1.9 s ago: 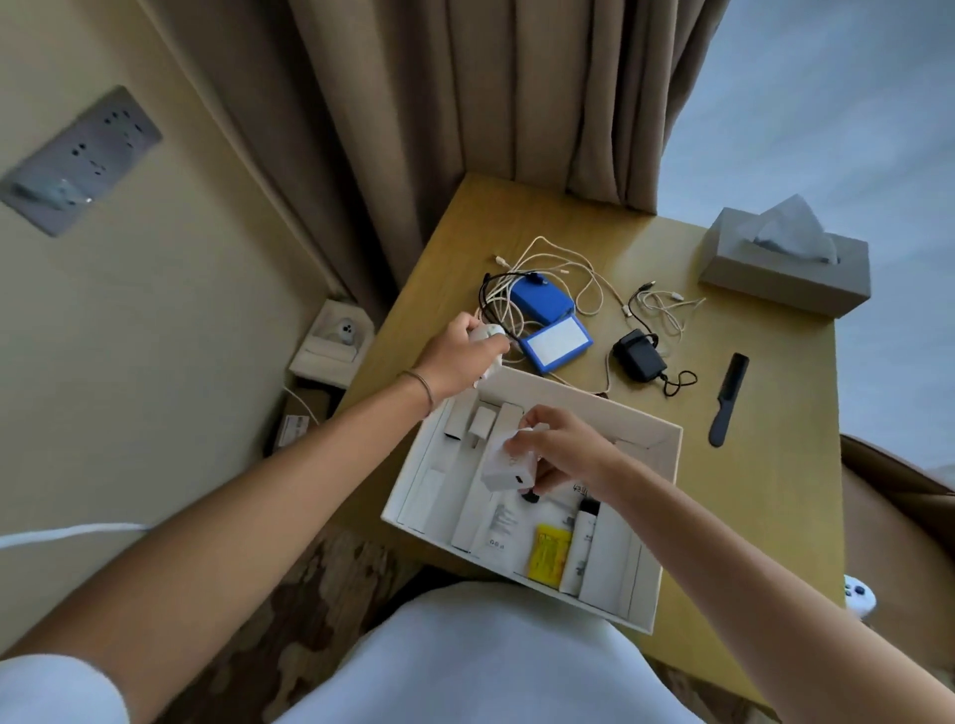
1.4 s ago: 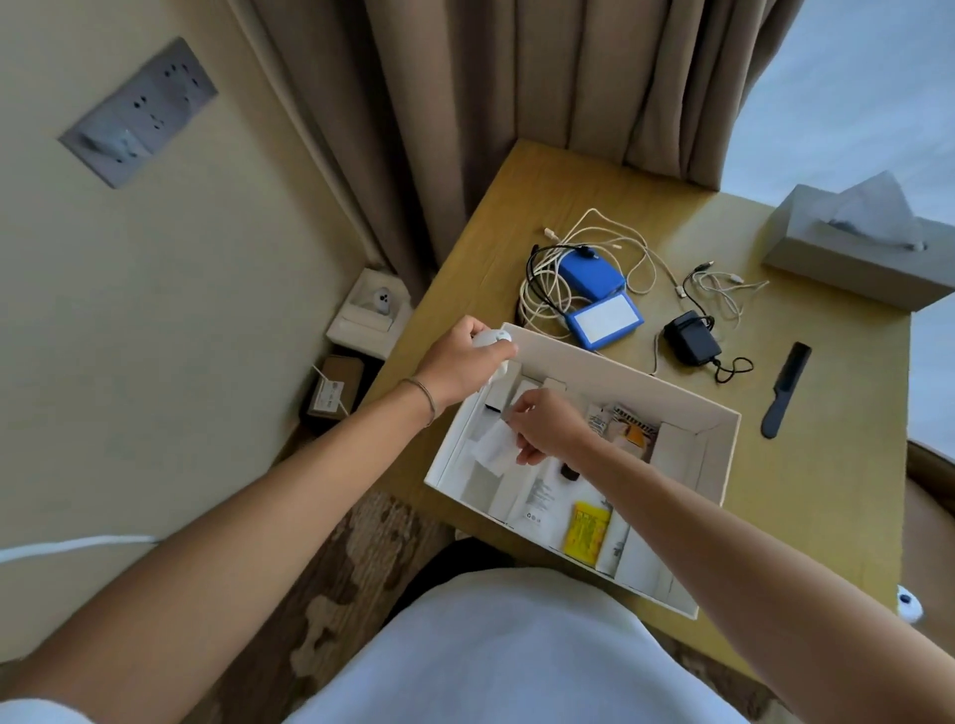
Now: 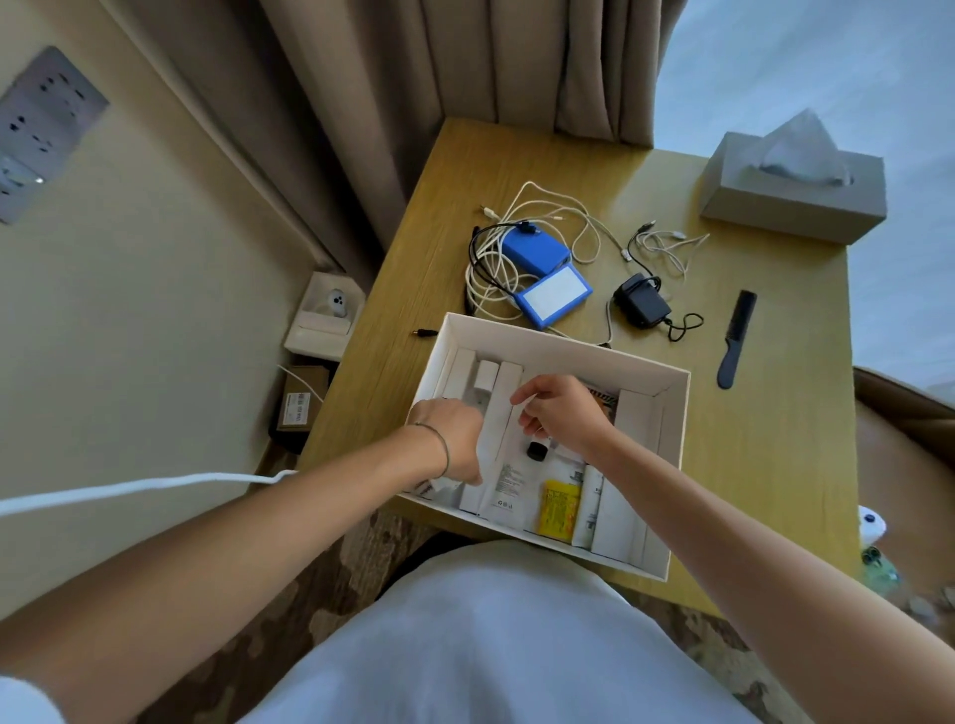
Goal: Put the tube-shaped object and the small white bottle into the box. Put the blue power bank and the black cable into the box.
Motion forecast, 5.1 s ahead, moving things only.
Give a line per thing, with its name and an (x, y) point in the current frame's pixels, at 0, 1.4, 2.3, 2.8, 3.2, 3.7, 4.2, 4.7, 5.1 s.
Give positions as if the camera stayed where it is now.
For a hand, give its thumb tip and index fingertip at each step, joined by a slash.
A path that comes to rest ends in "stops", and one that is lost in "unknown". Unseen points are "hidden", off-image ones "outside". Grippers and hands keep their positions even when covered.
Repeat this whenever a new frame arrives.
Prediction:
blue power bank with white label: (554, 296) (554, 296) (554, 296) (535, 306) (560, 260) (599, 262) (603, 263) (641, 252) (654, 279)
plain blue power bank with black cable: (534, 249) (534, 249) (534, 249) (534, 249) (534, 249) (548, 261) (546, 263) (547, 182) (521, 85)
left hand: (485, 474)/(464, 440) (496, 399)/(475, 413) (503, 273)/(507, 269) (486, 266)/(491, 265) (489, 272)/(495, 274) (524, 261)/(555, 236) (526, 268)/(553, 239) (546, 215)/(555, 149) (543, 120)/(510, 32)
right hand: (540, 408)/(515, 407) (549, 395)/(526, 390) (561, 301)/(541, 264) (553, 320)/(532, 283) (541, 274)/(564, 244) (578, 256)/(606, 236) (579, 261)/(612, 235) (606, 249)/(650, 213) (606, 269)/(653, 248)

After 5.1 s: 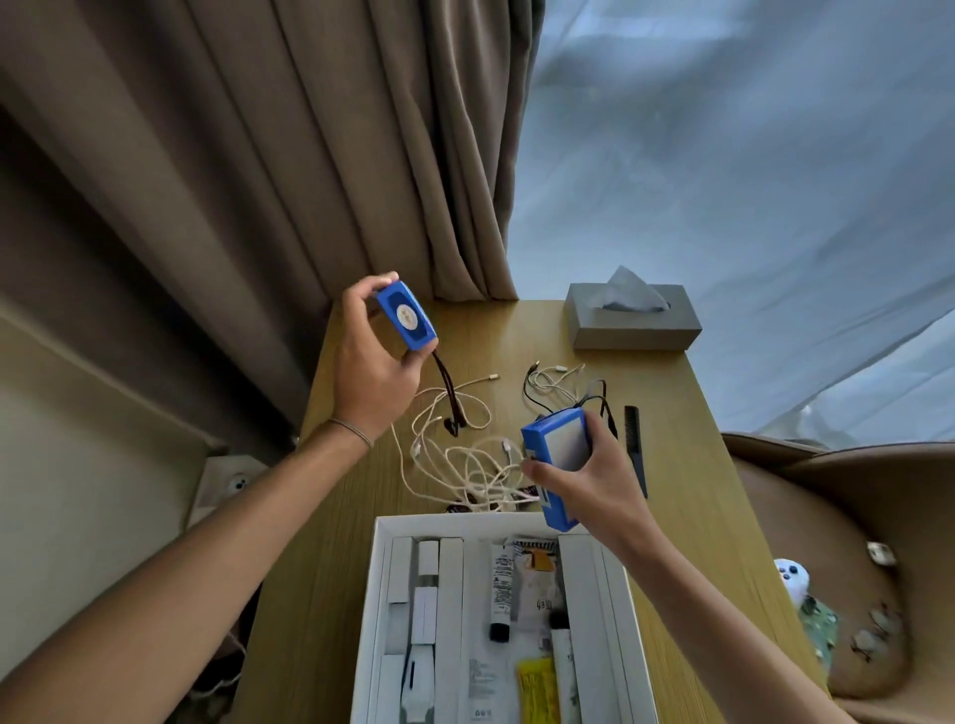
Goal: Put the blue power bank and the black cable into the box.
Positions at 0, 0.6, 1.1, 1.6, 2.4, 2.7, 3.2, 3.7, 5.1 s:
blue power bank with white label: (561, 463) (493, 622) (477, 582) (488, 575) stops
plain blue power bank with black cable: (406, 316) (324, 355) (338, 432) (422, 477) (478, 664) (480, 679) (481, 682) (496, 685) (487, 682)
left hand: (432, 343)/(389, 288) (367, 353)/(294, 344) (380, 433)/(331, 414) (459, 480)/(419, 459) (510, 668)/(470, 612) (506, 692)/(470, 625) (510, 693)/(467, 621) (517, 653)/(494, 590) (521, 595)/(523, 598)
right hand: (520, 467)/(551, 431) (477, 622)/(491, 567) (476, 580)/(491, 566) (528, 609)/(506, 568) (530, 637)/(532, 643) (534, 650)/(534, 648) (535, 635)/(541, 623) (543, 623)/(549, 615) (572, 614)/(567, 604)

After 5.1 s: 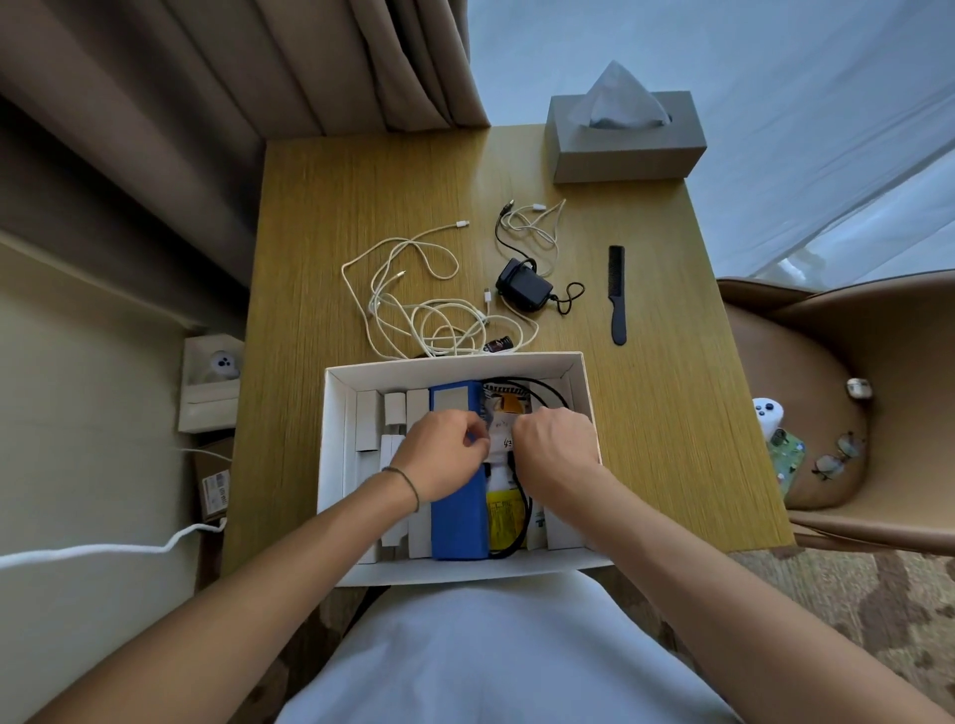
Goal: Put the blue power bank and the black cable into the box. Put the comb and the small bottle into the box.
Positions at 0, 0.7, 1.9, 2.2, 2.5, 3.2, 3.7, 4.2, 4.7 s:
black comb: (616, 294) (616, 294) (616, 294) (616, 294) (616, 294) (629, 302) (632, 240) (541, 282) (450, 432)
small brown bottle: hidden hidden (542, 288) (607, 270) (686, 297) (707, 355) (682, 347) (555, 395) (493, 400)
left hand: (487, 436)/(489, 439) (445, 305)/(458, 310) (466, 281)/(478, 285) (537, 272)/(547, 277) (608, 289)/(606, 295) (630, 318)/(620, 312) (634, 279)/(634, 257) (514, 310)/(523, 332) (445, 431)/(443, 397)
right hand: (538, 450)/(534, 442) (522, 300)/(507, 303) (546, 277)/(551, 277) (640, 243)/(620, 266) (718, 248)/(684, 273) (729, 310)/(706, 329) (694, 292)/(662, 322) (547, 393)/(530, 362) (487, 412)/(493, 404)

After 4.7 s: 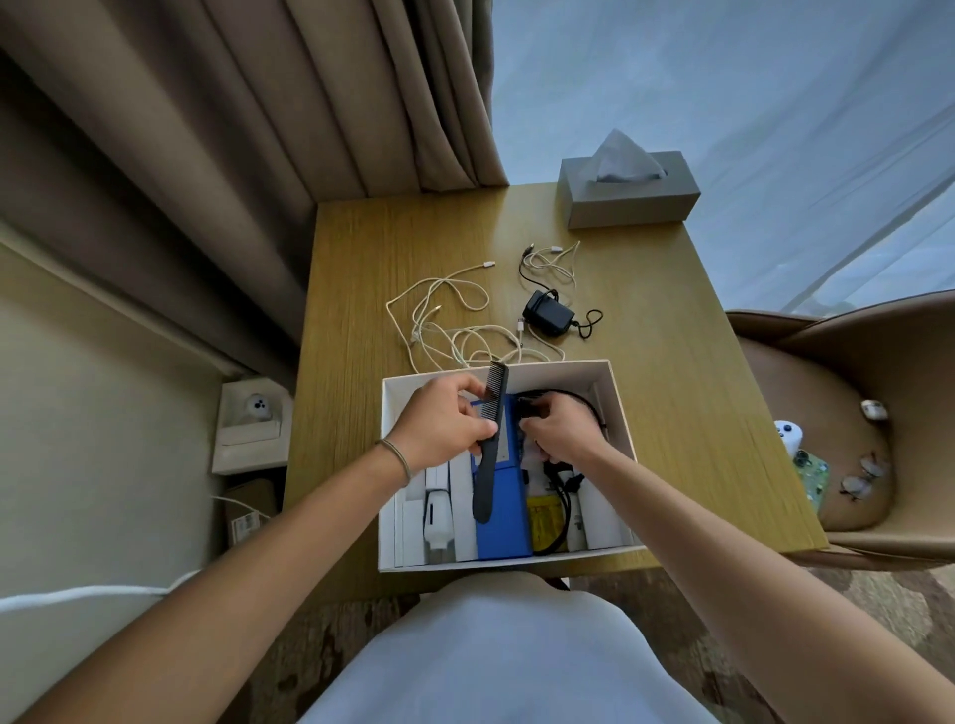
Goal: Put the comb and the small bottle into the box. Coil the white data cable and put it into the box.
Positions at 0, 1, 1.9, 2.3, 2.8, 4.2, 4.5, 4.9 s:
black comb: (489, 440) (553, 469) (552, 459) stops
short white data cable: (436, 311) (436, 311) (436, 311) (436, 311) (443, 301) (365, 269) (389, 303) (392, 297)
left hand: (493, 425)/(489, 397) (560, 445)/(557, 409) (468, 303)/(475, 299) (441, 270)/(447, 264) (419, 277)/(425, 271) (219, 158)/(241, 183) (287, 248)/(305, 278) (360, 243)/(368, 236)
right hand: (525, 418)/(528, 413) (580, 419)/(567, 405) (532, 282)/(516, 278) (503, 257)/(489, 254) (480, 255)/(484, 259) (453, 262)/(460, 286) (497, 219)/(485, 237) (410, 310)/(425, 343)

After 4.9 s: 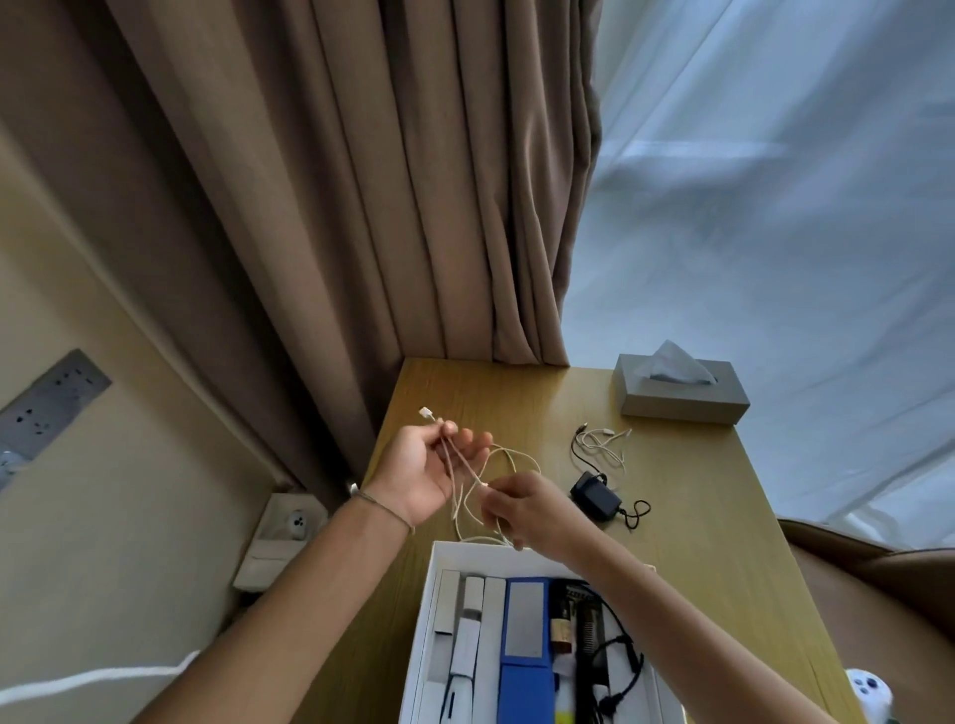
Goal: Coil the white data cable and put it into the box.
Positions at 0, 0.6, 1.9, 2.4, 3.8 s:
short white data cable: (461, 475) (487, 517) (504, 533) (546, 606) (589, 709)
left hand: (446, 428)/(456, 429) (499, 485)/(509, 503) (499, 490)/(505, 517) (530, 543)/(536, 582) (584, 638)/(569, 650)
right hand: (476, 491)/(483, 525) (538, 438)/(534, 462) (541, 556)/(551, 590) (585, 593)/(562, 598) (619, 610)/(603, 604)

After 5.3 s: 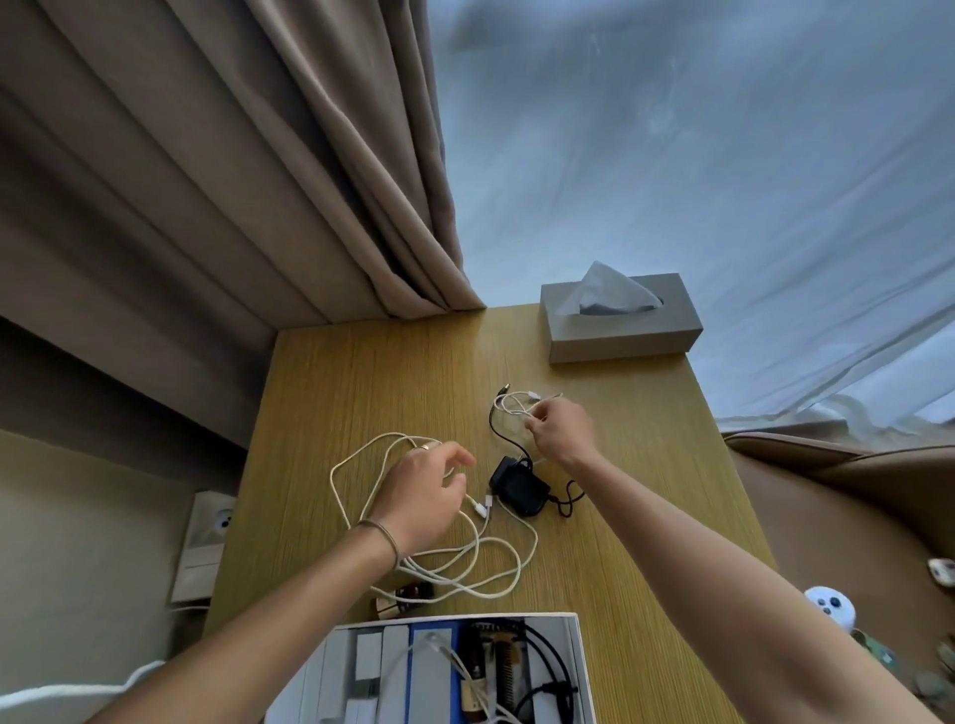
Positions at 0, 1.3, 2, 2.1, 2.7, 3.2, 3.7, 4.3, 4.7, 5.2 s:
long white data cable: (522, 405) (319, 484) (185, 591) (201, 600) (72, 541) (148, 576) (143, 569) (178, 591) (216, 613) (106, 624)
left hand: (460, 468)/(473, 460) (275, 438)/(300, 466) outside/(27, 566) (55, 516)/(153, 523) outside (127, 558)/(127, 628) (81, 525)/(147, 561) (152, 529)/(211, 556) (203, 556)/(237, 601) (72, 550)/(81, 603)
right hand: (528, 416)/(527, 427) (350, 468)/(367, 486) (355, 467)/(362, 505) (257, 506)/(281, 538) (411, 481)/(403, 517) (216, 578)/(221, 619) (323, 512)/(328, 543) (260, 587)/(276, 626) (234, 624)/(266, 671) (364, 511)/(367, 545)

